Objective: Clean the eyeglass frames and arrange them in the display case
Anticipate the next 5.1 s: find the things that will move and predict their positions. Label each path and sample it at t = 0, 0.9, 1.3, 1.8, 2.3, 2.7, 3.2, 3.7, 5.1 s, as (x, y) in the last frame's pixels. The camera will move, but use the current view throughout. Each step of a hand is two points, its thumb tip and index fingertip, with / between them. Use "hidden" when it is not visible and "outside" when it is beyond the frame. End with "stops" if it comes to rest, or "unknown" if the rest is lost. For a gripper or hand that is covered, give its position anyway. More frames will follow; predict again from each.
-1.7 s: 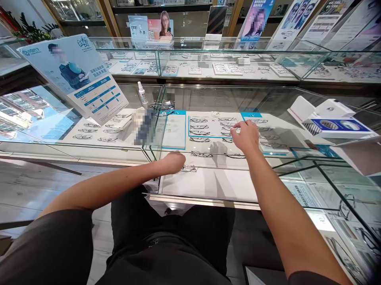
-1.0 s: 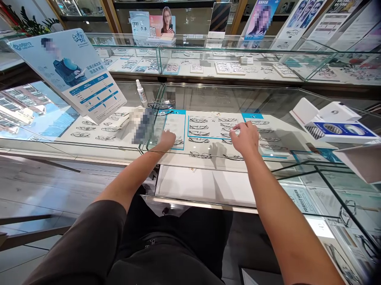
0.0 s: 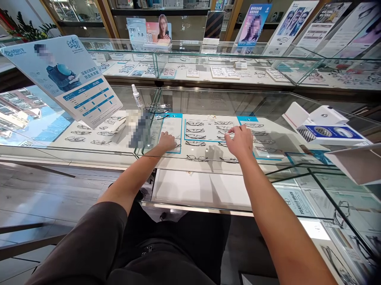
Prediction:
left hand: (175, 143)/(172, 142) (170, 140)/(172, 134) (171, 140)/(173, 137) (170, 140)/(173, 137) (175, 149)/(179, 148) (145, 162)/(148, 162) (91, 130)/(97, 128) (92, 131)/(99, 129) (89, 134)/(92, 125)
right hand: (226, 134)/(228, 134) (226, 133)/(227, 133) (227, 134)/(227, 134) (227, 133)/(228, 134) (226, 134)/(228, 133) (222, 133)/(224, 138) (172, 151)/(173, 153) (171, 144)/(171, 146) (155, 122)/(158, 124)

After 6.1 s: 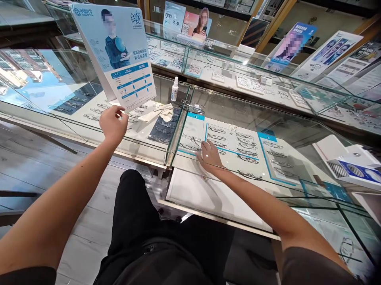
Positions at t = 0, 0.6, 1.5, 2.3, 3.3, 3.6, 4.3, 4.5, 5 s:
dark thin-rimmed eyeglass frames: (195, 143) (191, 136) (190, 137) (190, 137) (192, 132) stops
dark thin-rimmed eyeglass frames: (193, 111) (193, 111) (193, 111) (193, 111) (189, 107) (190, 108) (191, 167) (195, 145) (191, 128)
left hand: (123, 115)/(125, 111) (123, 117)/(126, 118) (120, 117)/(123, 119) (121, 116)/(122, 119) (120, 115)/(119, 111) (120, 116)/(119, 112) (123, 117)/(121, 113) stops
right hand: (196, 152)/(199, 144) (191, 135)/(190, 134) (192, 135)/(190, 135) (190, 137)/(190, 139) (186, 109)/(188, 114) (188, 112)/(187, 113) (198, 174)/(194, 166) (197, 151)/(197, 144) (188, 127)/(194, 127)

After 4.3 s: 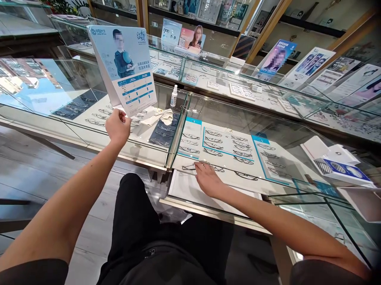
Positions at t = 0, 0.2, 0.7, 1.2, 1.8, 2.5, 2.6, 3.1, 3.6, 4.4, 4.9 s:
dark thin-rimmed eyeglass frames: (190, 168) (194, 147) (190, 132) stops
dark thin-rimmed eyeglass frames: (192, 112) (192, 112) (192, 112) (192, 112) (192, 112) (192, 110) (192, 111) (189, 110) (181, 183) (198, 129) (193, 124)
right hand: (197, 174)/(193, 167) (196, 153)/(196, 146) (186, 131)/(192, 131) (184, 130)/(190, 131) (183, 148)/(180, 147) (192, 112)/(190, 113) (192, 111)/(191, 112) (190, 113)/(188, 111) (187, 189)/(181, 184) (195, 131)/(198, 128) (191, 124)/(191, 124)

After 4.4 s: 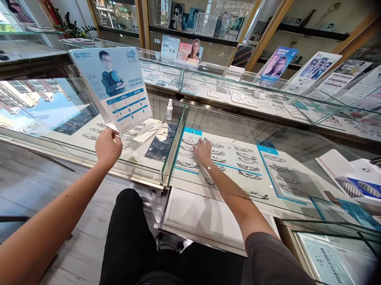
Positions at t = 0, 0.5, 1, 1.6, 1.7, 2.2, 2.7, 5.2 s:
blue advertising sign stand: (114, 88) (114, 88) (114, 88) (116, 91) (115, 88) (101, 56) (262, 63) (244, 139)
dark thin-rimmed eyeglass frames: (196, 142) (191, 137) (191, 138) (191, 141) (191, 141) (191, 141) (191, 141) hidden
white display case drawer: (213, 219) (213, 219) (213, 219) (213, 219) (213, 219) (219, 218) (221, 204) hidden
left hand: (115, 138)/(118, 136) (122, 140)/(121, 140) (122, 140)/(122, 141) (124, 131)/(120, 128) (123, 129)/(122, 127) (115, 112)/(116, 111) (206, 119)/(209, 118) unknown
right hand: (194, 145)/(198, 141) (189, 135)/(191, 136) (189, 137)/(190, 137) (183, 188)/(184, 181) (191, 206)/(191, 197) (219, 234)/(239, 207) (216, 195)/(232, 172) (155, 152)/(153, 134)

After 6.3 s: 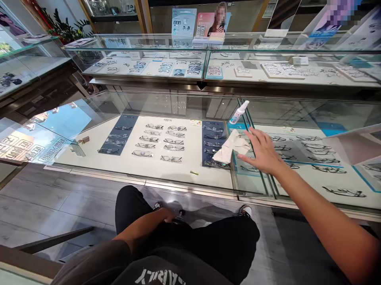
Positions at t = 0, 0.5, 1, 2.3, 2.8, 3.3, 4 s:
white cleaning cloth: (232, 146) (231, 145) (231, 145) (231, 145) (231, 145) (231, 145) (224, 144)
white drawer holding small packets: hidden (184, 186) (187, 191) (186, 205) stops
bunch of dark eyeglass frames: (213, 157) (213, 157) (213, 157) (216, 158) (219, 160) (221, 162) (223, 207)
left hand: (185, 209)/(183, 207) (177, 186)/(177, 188) (173, 189)/(172, 193) (220, 165)/(220, 159) unknown
right hand: (238, 154)/(244, 132) (249, 144)/(265, 129) (257, 143)/(270, 137) (269, 148)/(280, 146) (267, 146)/(277, 146) (268, 147)/(277, 145) (222, 141)/(224, 136)

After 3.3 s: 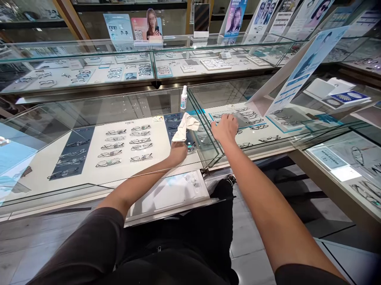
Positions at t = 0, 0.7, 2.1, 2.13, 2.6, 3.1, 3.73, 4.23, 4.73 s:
white cleaning cloth: (185, 127) (181, 128) (217, 120) (217, 119) (222, 124) stops
bunch of dark eyeglass frames: (189, 146) (194, 182) (178, 138) (178, 138) (172, 140) stops
left hand: (192, 153)/(190, 149) (184, 192)/(185, 195) (175, 138)/(169, 139) (171, 135)/(166, 136) (118, 123)/(108, 118) stops
right hand: (214, 121)/(220, 118) (179, 126)/(180, 121) (216, 119)/(217, 117) (217, 119)/(217, 117) (154, 194)/(154, 198) (167, 136)/(167, 132) (181, 131)/(179, 133) (178, 132)/(178, 134) unknown

